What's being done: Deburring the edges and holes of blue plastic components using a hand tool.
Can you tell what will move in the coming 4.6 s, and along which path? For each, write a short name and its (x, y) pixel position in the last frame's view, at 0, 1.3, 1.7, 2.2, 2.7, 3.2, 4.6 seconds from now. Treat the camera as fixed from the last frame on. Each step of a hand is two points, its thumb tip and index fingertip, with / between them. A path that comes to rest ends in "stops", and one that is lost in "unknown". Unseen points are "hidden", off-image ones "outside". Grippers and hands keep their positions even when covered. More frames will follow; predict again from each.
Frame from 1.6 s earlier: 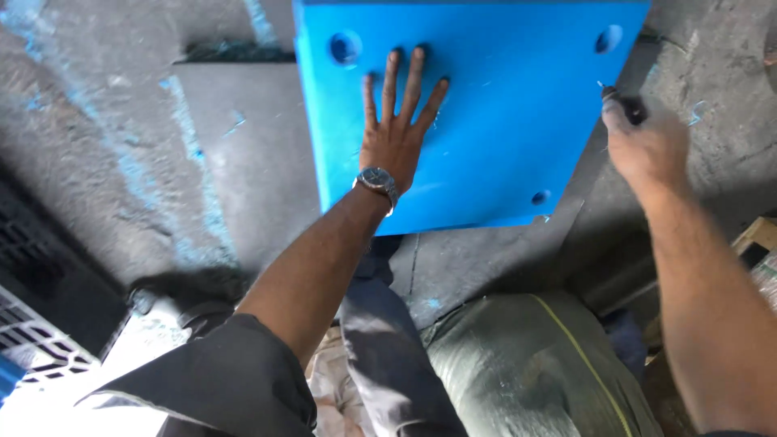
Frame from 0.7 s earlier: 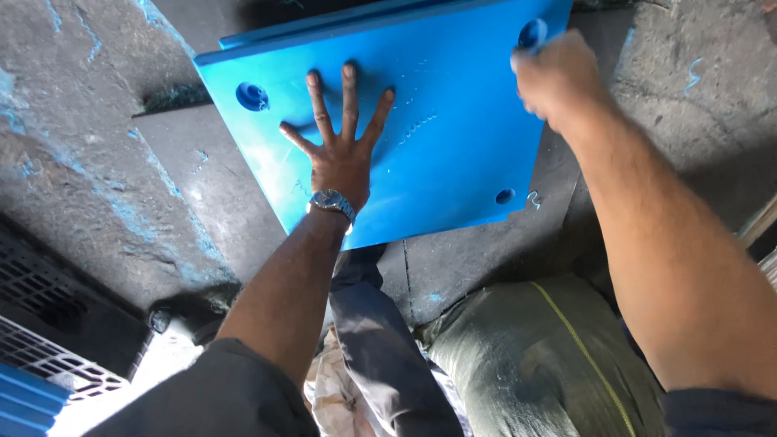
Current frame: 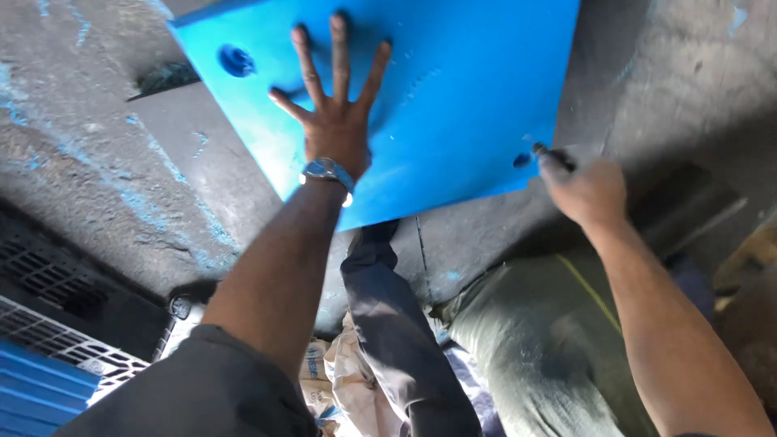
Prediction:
hand deburring tool: (555, 159) (545, 200) (573, 147) (524, 233) (455, 296) (369, 270) outside
blue plastic plate with four holes: (401, 91) (401, 91) (411, 104) (414, 139) (246, 329) outside outside
left hand: (335, 121)/(391, 52) (340, 136)/(384, 71) (357, 138)/(385, 61) (270, 195)/(263, 199) outside/(132, 436) outside outside
right hand: (545, 160)/(555, 161) (549, 185)/(538, 198) (548, 159)/(576, 151) (499, 242)/(515, 242) (437, 310)/(450, 303) (372, 291)/(359, 283) outside

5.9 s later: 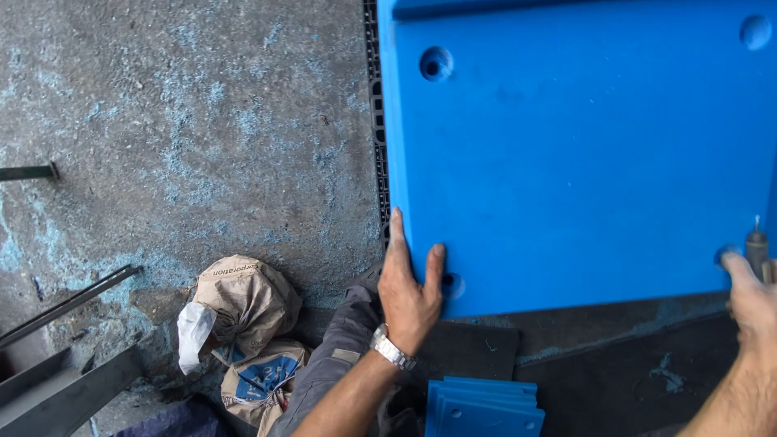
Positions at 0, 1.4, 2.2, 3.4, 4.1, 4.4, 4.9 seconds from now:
hand deburring tool: (759, 255) (551, 380) (551, 363) (536, 433) (529, 425) (537, 419) (526, 416)
left hand: (437, 249)/(387, 211) (511, 356)/(512, 341) (528, 344)/(552, 344) (572, 348)/(594, 373) (557, 350)/(598, 372) stops
right hand: (725, 256)/(729, 268) (551, 379)/(550, 385) (550, 360)/(545, 366) (537, 429)/(532, 431) (530, 422)/(520, 427) (540, 420)/(535, 415) (530, 419)/(534, 417)

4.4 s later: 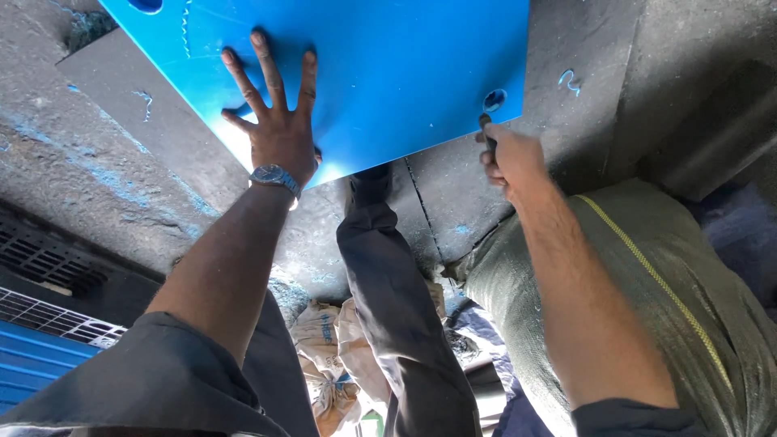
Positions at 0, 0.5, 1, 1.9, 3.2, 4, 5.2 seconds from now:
hand deburring tool: (489, 137) (498, 140) outside outside outside (235, 38) (584, 81)
blue plastic plate with four holes: (350, 51) (350, 51) (350, 51) (350, 51) (350, 51) (350, 51) (410, 40)
left hand: (311, 144)/(313, 53) (313, 146)/(313, 52) (296, 123)/(325, 63) (308, 133)/(335, 71) (275, 156)/(252, 97) (278, 151)/(258, 92) (303, 153)/(291, 159)
right hand: (491, 130)/(481, 142) (510, 122)/(499, 122) outside outside outside (223, 38)/(257, 49) (552, 92)/(557, 93)

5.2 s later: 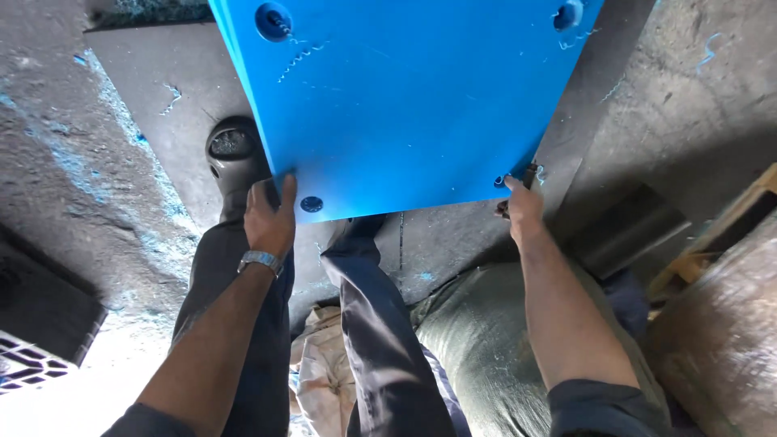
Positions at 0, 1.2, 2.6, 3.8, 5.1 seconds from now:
hand deburring tool: (528, 178) (497, 337) outside outside outside
blue plastic plate with four holes: (413, 109) outside outside outside outside
left hand: (294, 179)/(272, 178) outside outside outside outside
right hand: (505, 179)/(507, 180) (482, 365)/(529, 331) outside outside outside

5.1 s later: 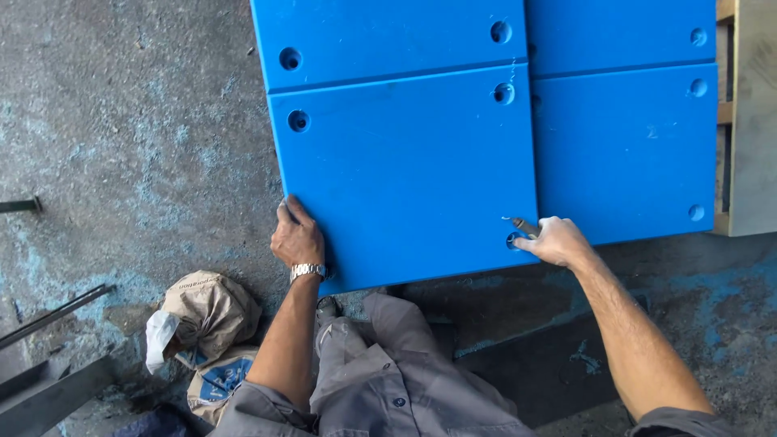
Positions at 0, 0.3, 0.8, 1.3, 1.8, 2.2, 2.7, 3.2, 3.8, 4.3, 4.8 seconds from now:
hand deburring tool: (527, 227) (547, 154) (536, 148) (512, 367) outside outside outside (493, 411) (510, 369) (492, 356) (488, 371)
blue plastic plate with four holes: (407, 180) (417, 184) (426, 168) (516, 190) (516, 190) (516, 190) hidden hidden hidden hidden hidden
left hand: (290, 195)/(288, 202) (296, 197)/(291, 203) (307, 184)/(291, 192) (394, 169)/(351, 150) (597, 135)/(599, 85) outside/(542, 424) outside/(502, 429) (490, 393)/(480, 380) (498, 388)/(491, 377) (492, 380)/(485, 370) (471, 366)/(487, 353)
right hand: (515, 244)/(539, 247) (528, 164)/(546, 168) (506, 154)/(505, 156) (500, 362)/(496, 368) outside outside outside (496, 411)/(486, 410) (510, 367)/(509, 372) (493, 356)/(484, 355) (492, 371)/(487, 376)

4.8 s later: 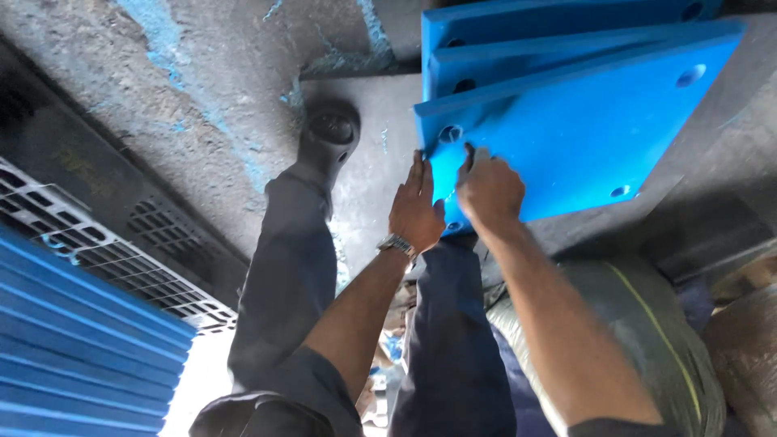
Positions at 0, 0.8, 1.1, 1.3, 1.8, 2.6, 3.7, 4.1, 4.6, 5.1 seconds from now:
hand deburring tool: (469, 160) (463, 158) (498, 178) (581, 189) (675, 111) (665, 113) (605, 210) (600, 211) (583, 217) (601, 212)
blue plastic plate with four holes: (565, 143) (565, 143) (565, 143) (567, 162) (551, 147) (548, 137) stops
left hand: (445, 203)/(430, 158) (441, 201)/(422, 154) (441, 185)/(424, 145) (437, 161)/(441, 131) (493, 165)/(537, 100) (496, 166)/(558, 85) (495, 152)/(570, 76) (494, 151)/(568, 72) stops
right hand: (470, 153)/(483, 160) (471, 147)/(457, 148) (507, 166)/(483, 171) (584, 176)/(565, 181) (669, 113)/(686, 111) (668, 103)/(660, 121) (600, 222)/(612, 226) (595, 224)/(607, 221) (579, 217)/(575, 228) (607, 210)/(593, 211)

